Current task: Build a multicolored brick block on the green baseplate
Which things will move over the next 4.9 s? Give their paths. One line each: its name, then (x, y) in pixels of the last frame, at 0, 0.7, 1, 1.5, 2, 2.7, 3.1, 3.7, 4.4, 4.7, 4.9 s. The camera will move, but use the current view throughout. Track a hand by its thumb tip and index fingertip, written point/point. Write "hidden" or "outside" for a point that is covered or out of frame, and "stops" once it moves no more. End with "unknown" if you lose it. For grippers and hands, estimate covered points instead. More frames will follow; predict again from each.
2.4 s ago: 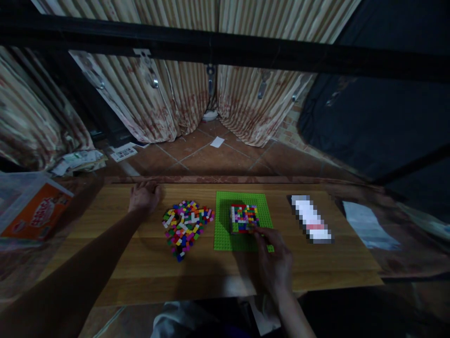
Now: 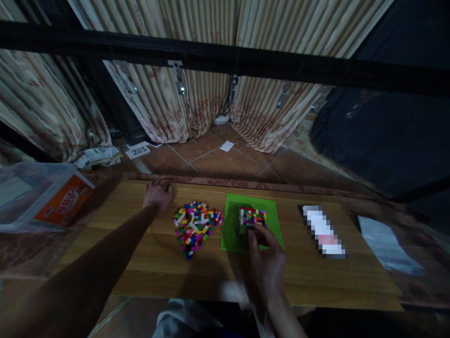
small blue brick: (188, 257) (188, 257) (193, 260) (201, 263) (203, 262) hidden hidden hidden hidden hidden hidden
right hand: (253, 233)/(252, 226) (195, 264)/(188, 263) (189, 261)/(184, 261) (208, 263)/(202, 259) (208, 261)/(204, 260) (204, 260)/(201, 263) (200, 265)/(195, 264) (199, 267)/(198, 267) (200, 266)/(196, 266) stops

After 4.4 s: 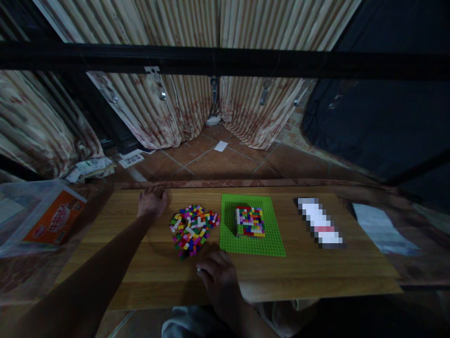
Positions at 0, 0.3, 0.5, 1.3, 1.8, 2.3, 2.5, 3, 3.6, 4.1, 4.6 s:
small white brick: (199, 269) (201, 269) (201, 269) (220, 258) (231, 251) (256, 237) (255, 233) (246, 227) (247, 227) hidden hidden
right hand: (200, 271)/(196, 271) (202, 269)/(197, 270) (202, 269)/(197, 270) (208, 254)/(199, 252) (231, 257)/(225, 248) (260, 243)/(256, 234) (259, 238)/(255, 233) (252, 231)/(249, 228) (248, 229)/(250, 224) (247, 226)/(248, 223) (235, 232)/(256, 215)

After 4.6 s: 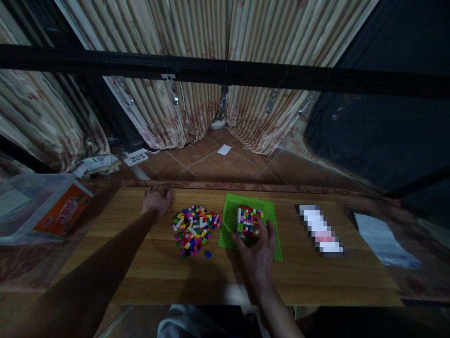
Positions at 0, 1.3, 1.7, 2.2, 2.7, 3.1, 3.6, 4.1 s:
left hand: (169, 192)/(167, 189) (169, 192)/(168, 190) (170, 192)/(168, 189) (170, 191)/(168, 189) (169, 190)/(169, 188) (183, 187)/(183, 185) (244, 213)/(246, 205) (252, 220)/(253, 213)
right hand: (236, 234)/(258, 219) (252, 238)/(258, 220) (258, 227)/(267, 214) (257, 219)/(261, 210) (266, 212)/(263, 207) (261, 214)/(256, 207) (261, 213)/(255, 207) (266, 221)/(259, 213)

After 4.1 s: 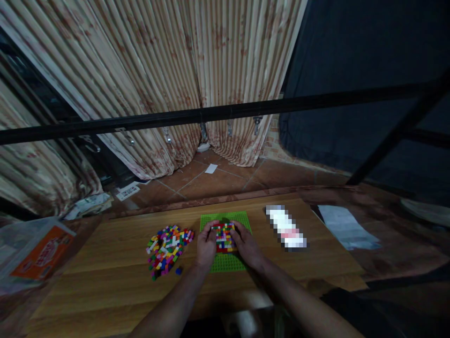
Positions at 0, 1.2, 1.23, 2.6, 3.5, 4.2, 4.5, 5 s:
left hand: (217, 230)/(219, 223) (217, 227)/(218, 222) (217, 227)/(218, 222) (213, 236)/(212, 229) (217, 248)/(214, 235) (217, 250)/(215, 237) (221, 255)/(217, 242) (220, 256)/(220, 242)

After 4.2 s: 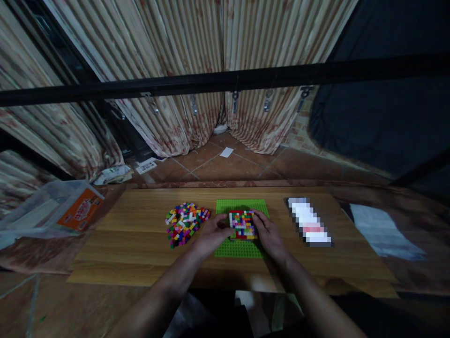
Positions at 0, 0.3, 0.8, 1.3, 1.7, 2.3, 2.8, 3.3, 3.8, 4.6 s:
left hand: (233, 231)/(232, 218) (237, 237)/(233, 224) (235, 237)/(236, 225) (237, 233)/(235, 223) (235, 214)/(233, 206) (233, 214)/(236, 209) (233, 215)/(235, 209) (233, 214)/(236, 209) (249, 235)/(241, 212) (255, 251)/(248, 217)

